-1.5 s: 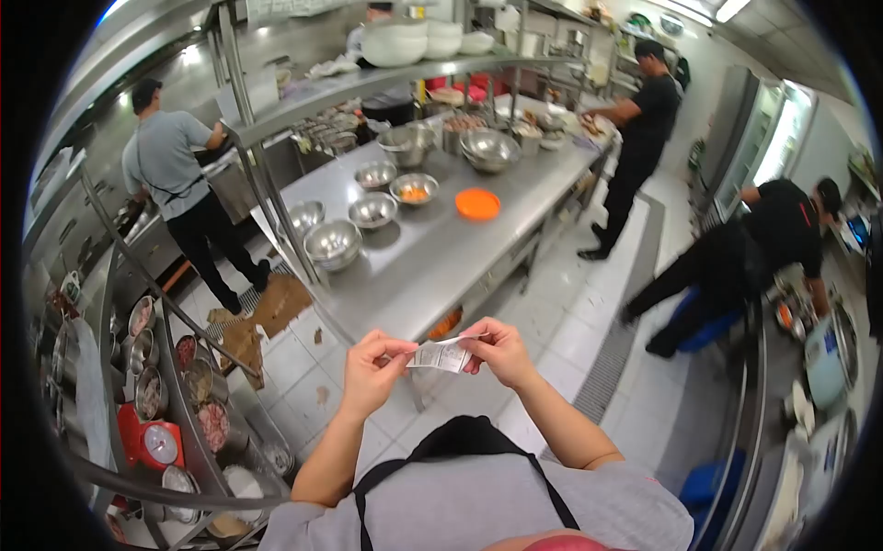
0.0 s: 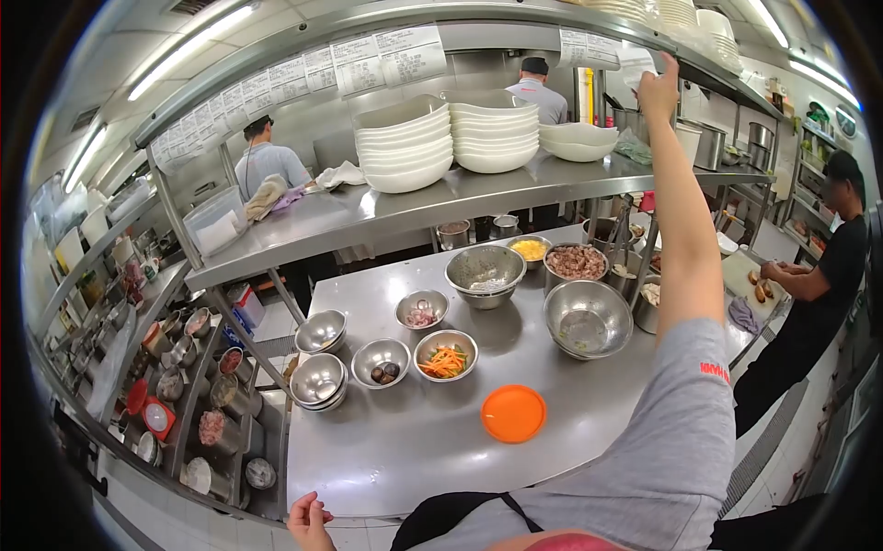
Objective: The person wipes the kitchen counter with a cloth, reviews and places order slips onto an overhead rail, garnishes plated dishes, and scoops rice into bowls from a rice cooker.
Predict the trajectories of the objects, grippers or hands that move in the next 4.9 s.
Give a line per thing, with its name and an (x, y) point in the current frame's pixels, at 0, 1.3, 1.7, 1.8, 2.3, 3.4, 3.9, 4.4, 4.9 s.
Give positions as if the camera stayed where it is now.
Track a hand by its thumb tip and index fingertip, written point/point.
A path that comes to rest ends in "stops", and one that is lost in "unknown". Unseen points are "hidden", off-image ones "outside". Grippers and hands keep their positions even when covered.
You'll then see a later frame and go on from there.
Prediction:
white paper order slip: (636, 66) (660, 64) hidden hidden hidden hidden hidden hidden hidden
left hand: (318, 503)/(315, 493) (355, 510)/(352, 501) outside outside unknown
right hand: (648, 68)/(658, 60) (677, 64)/(669, 65) (458, 152)/(448, 129) (284, 360)/(240, 345) unknown

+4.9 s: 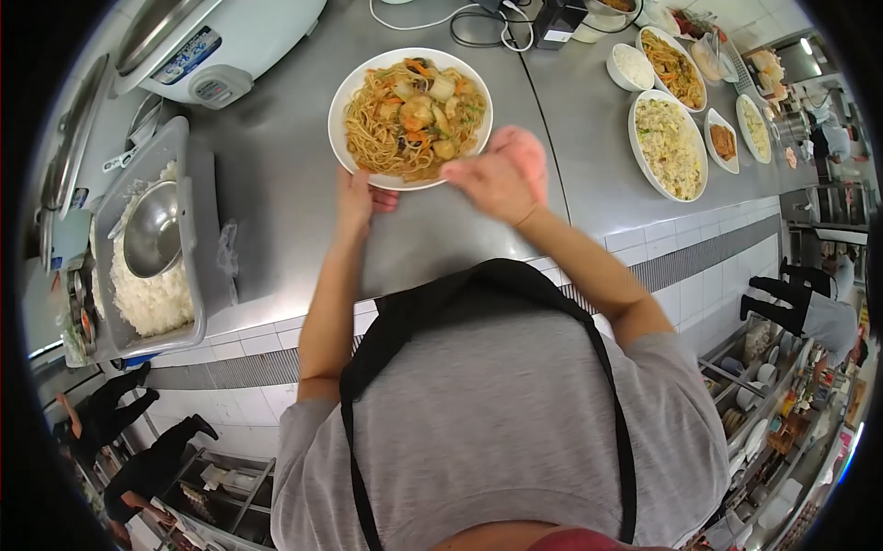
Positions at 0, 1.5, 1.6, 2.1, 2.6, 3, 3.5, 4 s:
white plate of stir-fried noodles with vegetables: (411, 118) (391, 129) (387, 124) (426, 100) (451, 95) stops
pink cleaning cloth: (521, 156) (466, 82) (462, 75) (535, 135) (517, 183) (533, 170) (517, 183) (517, 183)
clear plastic container of chopped green onions: hidden hidden hidden (643, 8) (643, 8) (643, 8) (670, 2) (656, 69)
left hand: (360, 158)/(363, 152) (326, 95)/(340, 77) (329, 86)/(341, 71) (366, 119)/(363, 110) (438, 177)/(430, 164) (556, 176)/(560, 167) (657, 118)/(660, 108) (644, 44)/(639, 40)
right hand: (452, 176)/(457, 166) (382, 55)/(380, 61) (399, 54)/(396, 60) (500, 133)/(495, 119) (573, 143)/(572, 137) (671, 19)/(674, 22) (687, 1)/(680, 1) (690, 73)/(665, 67)

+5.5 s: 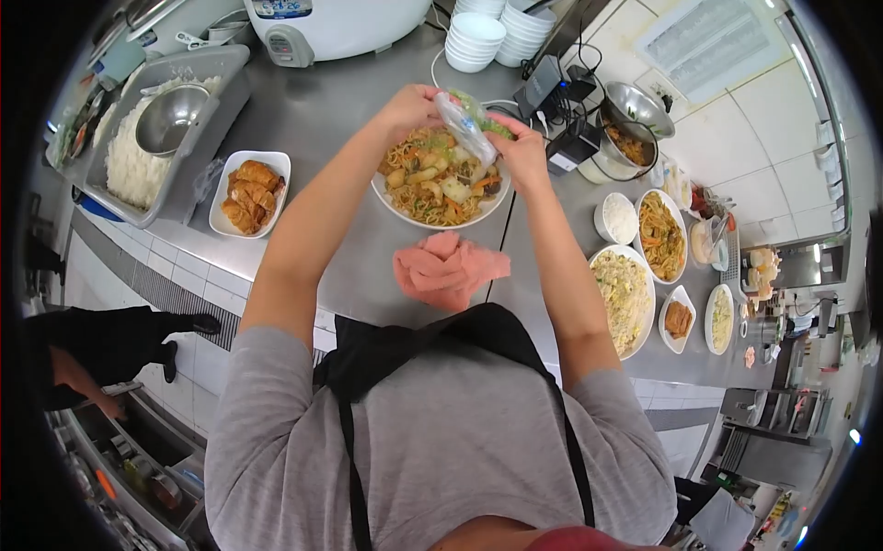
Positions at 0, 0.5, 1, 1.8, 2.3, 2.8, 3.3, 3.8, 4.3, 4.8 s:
clear plastic container of chopped green onions: (468, 124) (470, 126) (492, 115) (683, 170) (660, 161) stops
clear plastic container of brown garnish: (652, 166) (652, 166) (652, 166) (652, 166) (663, 159) (640, 193) (475, 133) (486, 124) (593, 174) (660, 156)
left hand: (452, 103)/(458, 101) (452, 109)/(457, 106) (494, 79)/(490, 82) (618, 255)/(615, 235) (616, 269)/(609, 251) (657, 167)/(646, 149) (462, 99)/(457, 97) (479, 87)/(474, 90) (594, 142)/(587, 135) (505, 260)/(503, 249)
right hand: (485, 135)/(486, 117) (491, 133)/(493, 115) (534, 119)/(526, 111) (700, 171)/(702, 168) (673, 160)/(673, 165) (682, 201)/(667, 194) (505, 124)/(503, 120) (503, 130)/(485, 134) (599, 190)/(636, 160) (660, 140)/(691, 147)

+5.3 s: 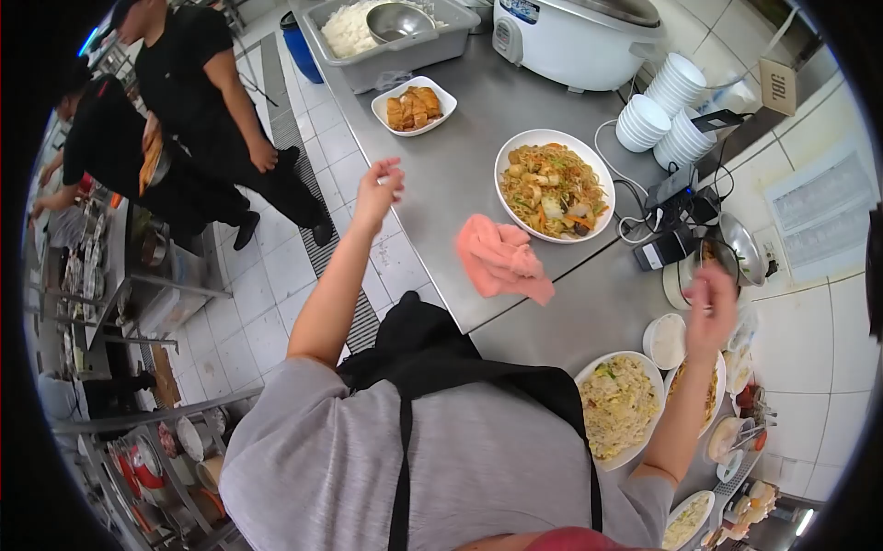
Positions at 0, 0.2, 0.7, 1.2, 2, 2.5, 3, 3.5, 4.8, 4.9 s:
pink cleaning cloth: (501, 259) (501, 259) (501, 259) (501, 259) (481, 224) (378, 182) (401, 138) (446, 121) (380, 129) (415, 96)
square white dish of sliced fried chicken: (414, 106) (414, 106) (415, 109) (414, 105) (425, 106) (429, 82) (442, 97) (497, 67) (433, 105) (407, 120)
left hand: (401, 167)/(401, 157) (367, 114)/(364, 109) (386, 96)/(394, 96) (387, 97)/(393, 94) (398, 108)/(390, 128) (369, 109)/(378, 128) (394, 100)/(398, 93) (442, 101)/(453, 85) (372, 92)/(389, 103) (399, 82)/(417, 91)
right hand: (699, 283)/(698, 274) (523, 271)/(518, 254) (463, 129)/(474, 116) (457, 113)/(468, 116) (461, 145)/(471, 143) (406, 108)/(408, 107) (441, 120)/(451, 115) (495, 89)/(500, 87) (438, 132)/(450, 125) (416, 148)/(427, 138)

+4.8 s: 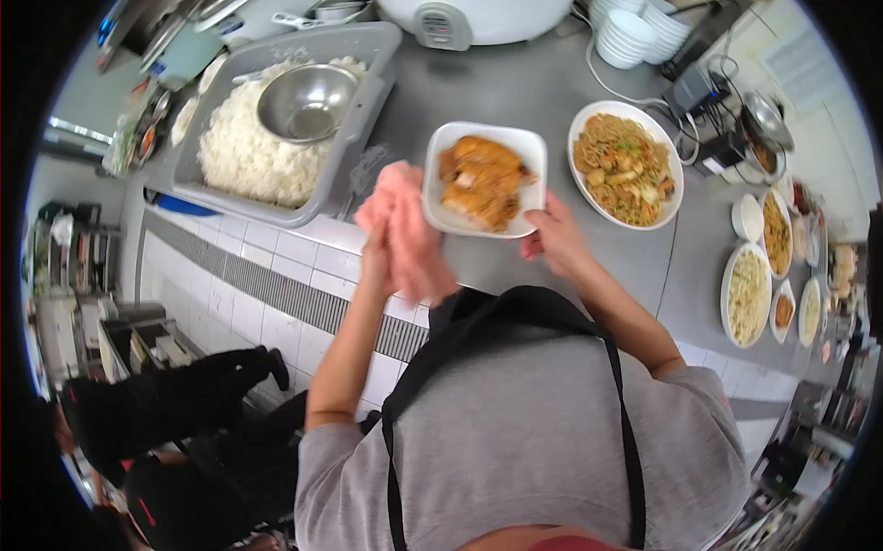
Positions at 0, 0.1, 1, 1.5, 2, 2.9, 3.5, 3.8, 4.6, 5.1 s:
white plate of stir-fried noodles with vegetables: (625, 165) (625, 165) (630, 168) (636, 187) (655, 213) (638, 191) stops
pink cleaning cloth: (406, 231) (419, 170) (501, 168) (506, 177) stops
square white dish of sliced fried chicken: (484, 179) (470, 218) (710, 242) (719, 204) stops
short stack of small white bowls: (625, 37) (625, 37) (625, 37) (625, 37) (625, 37) (625, 37) (619, 35) (608, 19) (433, 95) (418, 101)
small white rice bowl: hidden hidden hidden hidden hidden (628, 25) (617, 13) outside (398, 80) (315, 63)
left hand: (381, 213)/(406, 206) (418, 182)/(439, 173) (583, 160)/(576, 135) (594, 193)/(587, 168) (614, 258)/(583, 233) (320, 325)/(321, 315) (249, 211)/(255, 198) (306, 134)/(316, 120) (316, 188)/(318, 160) (304, 158)/(339, 138)
right hand: (529, 211)/(521, 188) (517, 243)/(504, 218) (711, 275)/(712, 262) (720, 270)/(712, 263) (696, 307)/(684, 308) (564, 111)/(571, 89) (605, 27)/(625, 24) (598, 29)/(617, 23) (439, 121)/(444, 113) (402, 107)/(406, 92)

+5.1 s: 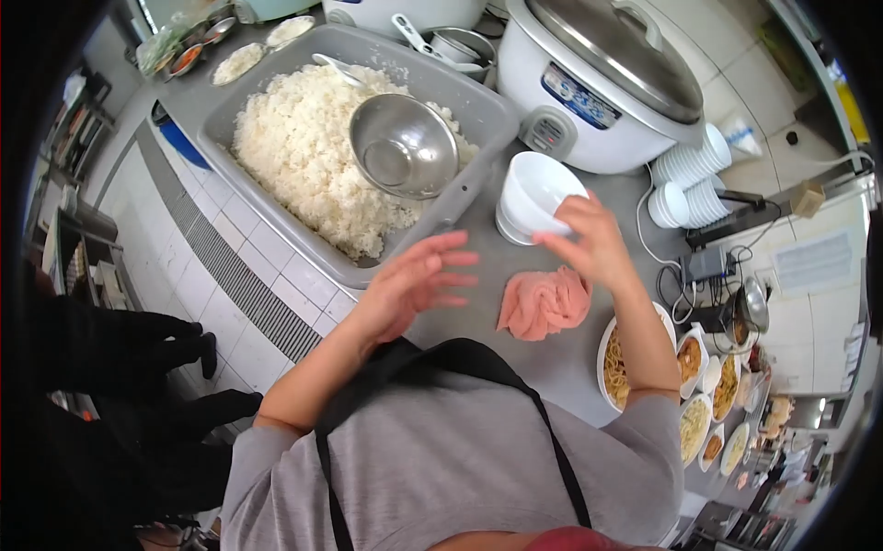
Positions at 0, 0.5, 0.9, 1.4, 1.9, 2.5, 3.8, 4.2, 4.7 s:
small white rice bowl: (545, 194) (258, 189) (169, 92) (182, 60) (173, 61) (163, 89) (172, 39) outside outside
white plastic rice paddle: (464, 66) (460, 65) (469, 59) (521, 51) outside outside outside outside outside
left hand: (437, 252)/(466, 238) (232, 194)/(307, 159) (156, 112)/(197, 87) (175, 77)/(205, 67) (163, 84)/(195, 70) (150, 107)/(179, 88) (161, 52)/(188, 40) outside outside
right hand: (537, 242)/(545, 227) (462, 49)/(461, 50) (440, 46)/(448, 55) (485, 53)/(497, 35) outside outside outside outside outside

